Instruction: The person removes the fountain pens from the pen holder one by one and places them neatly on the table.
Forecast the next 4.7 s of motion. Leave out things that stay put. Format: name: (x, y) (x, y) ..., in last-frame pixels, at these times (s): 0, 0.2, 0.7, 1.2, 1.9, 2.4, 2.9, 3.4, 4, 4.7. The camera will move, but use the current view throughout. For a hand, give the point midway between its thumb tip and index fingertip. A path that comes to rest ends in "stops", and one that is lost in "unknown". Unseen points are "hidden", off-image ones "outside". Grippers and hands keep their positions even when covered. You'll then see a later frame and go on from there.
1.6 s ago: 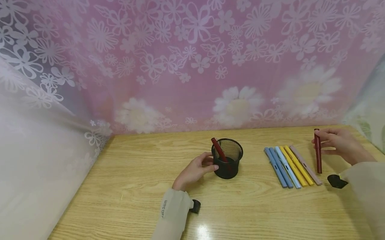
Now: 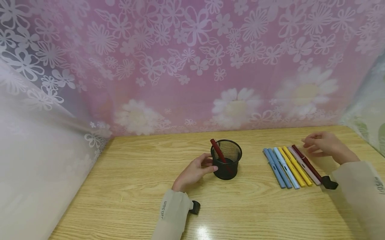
dark red fountain pen: (220, 155) (220, 155) (220, 155) (220, 155) (220, 155) (220, 155) (220, 155) (221, 155) (222, 153) (229, 141)

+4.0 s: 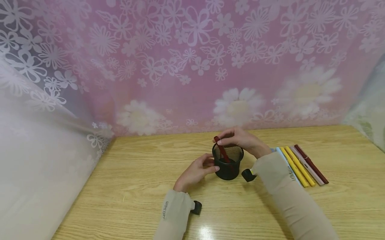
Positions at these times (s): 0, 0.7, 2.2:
dark red fountain pen: (224, 153) (231, 141) (253, 129)
right hand: (220, 142) (235, 126) (263, 114)

